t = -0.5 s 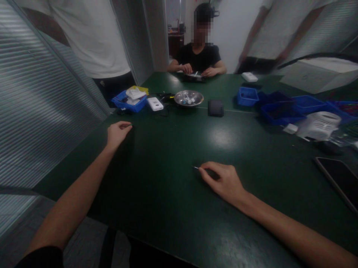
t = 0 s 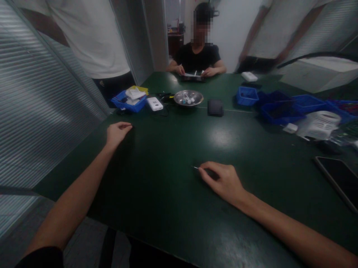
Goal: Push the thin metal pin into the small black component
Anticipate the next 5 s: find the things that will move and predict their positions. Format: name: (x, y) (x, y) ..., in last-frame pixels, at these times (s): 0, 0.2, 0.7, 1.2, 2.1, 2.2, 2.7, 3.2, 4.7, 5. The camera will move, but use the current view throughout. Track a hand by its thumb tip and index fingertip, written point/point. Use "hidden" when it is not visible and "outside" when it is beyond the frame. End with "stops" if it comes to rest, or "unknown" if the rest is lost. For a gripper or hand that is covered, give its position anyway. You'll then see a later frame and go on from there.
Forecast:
small black component: (138, 130) (140, 131) (181, 164) (184, 169) (185, 169) (184, 168) (182, 169) (185, 170) (132, 129) (131, 130)
tiny green circuit board: hidden hidden (185, 165) (188, 170) (186, 171) (185, 170) (184, 169) hidden hidden (123, 129)
left hand: (132, 127)/(130, 125) (141, 131)/(141, 128) (182, 169)/(189, 160) (185, 174)/(192, 164) (185, 176)/(193, 161) (184, 175)/(192, 159) (183, 175)/(191, 159) (185, 176)/(194, 160) (131, 130)/(131, 127) (124, 128)/(124, 125)

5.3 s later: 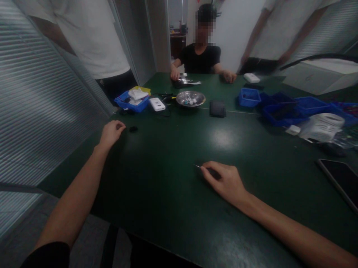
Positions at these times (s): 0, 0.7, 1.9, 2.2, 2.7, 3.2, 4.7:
small black component: (133, 130) (133, 130) (134, 129) (135, 129) (135, 129) hidden (184, 165)
tiny green circuit board: (126, 129) hidden hidden hidden hidden hidden (187, 165)
left hand: (125, 128)/(125, 127) (125, 126)/(125, 125) (133, 129)/(133, 126) (134, 129)/(133, 126) (133, 127)/(134, 126) (136, 131)/(137, 130) (186, 169)/(189, 165)

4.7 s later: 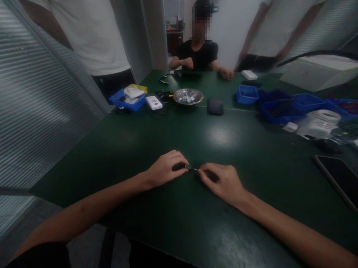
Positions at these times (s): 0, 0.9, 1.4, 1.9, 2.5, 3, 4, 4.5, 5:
small black component: (184, 167) (187, 168) (161, 152) (126, 129) stops
left hand: (187, 171)/(190, 167) (188, 174)/(192, 170) (157, 152)/(164, 152) (125, 132)/(122, 128) (125, 129)/(123, 127) (124, 128)/(123, 124) (128, 131)/(126, 127) stops

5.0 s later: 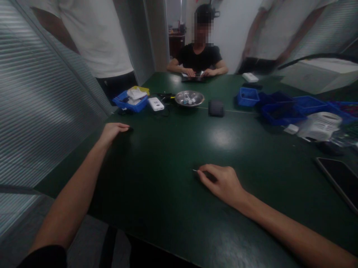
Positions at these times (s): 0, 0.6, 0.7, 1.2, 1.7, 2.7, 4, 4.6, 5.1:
small black component: (131, 130) (131, 130) (133, 131) (148, 134) (181, 164) (185, 167) (185, 168) (122, 125) (120, 125)
tiny green circuit board: hidden hidden hidden hidden (185, 165) (186, 171) hidden hidden (113, 129)
left hand: (130, 128)/(128, 126) (127, 132)/(130, 132) (127, 134)/(130, 134) (146, 135)/(148, 133) (184, 171)/(189, 164) (186, 173)/(190, 169) (186, 175)/(189, 171) (125, 128)/(122, 126) (115, 125)/(111, 127)

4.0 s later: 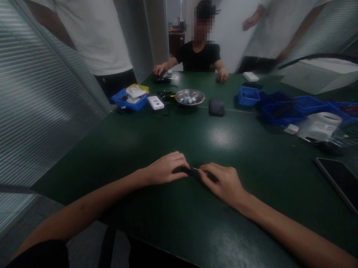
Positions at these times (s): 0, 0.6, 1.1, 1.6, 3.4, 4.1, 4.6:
small black component: (187, 170) (121, 124) (119, 125) (119, 125) hidden hidden hidden
left hand: (187, 177)/(190, 173) (124, 127)/(121, 125) (114, 124)/(109, 126) unknown

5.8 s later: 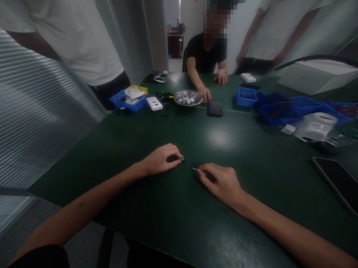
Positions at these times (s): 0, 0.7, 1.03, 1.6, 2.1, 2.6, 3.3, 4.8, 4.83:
small black component: (178, 158) (183, 167) (186, 169) (150, 148) (121, 126) stops
tiny green circuit board: (182, 159) (187, 168) (174, 163) (155, 155) (141, 149) hidden hidden hidden hidden
left hand: (178, 160)/(181, 158) (185, 173)/(189, 170) (185, 174)/(189, 171) (148, 150)/(153, 150) (124, 130)/(123, 126) (136, 141)/(135, 141) (117, 124)/(117, 120) (123, 128)/(122, 125) (123, 128)/(122, 125)

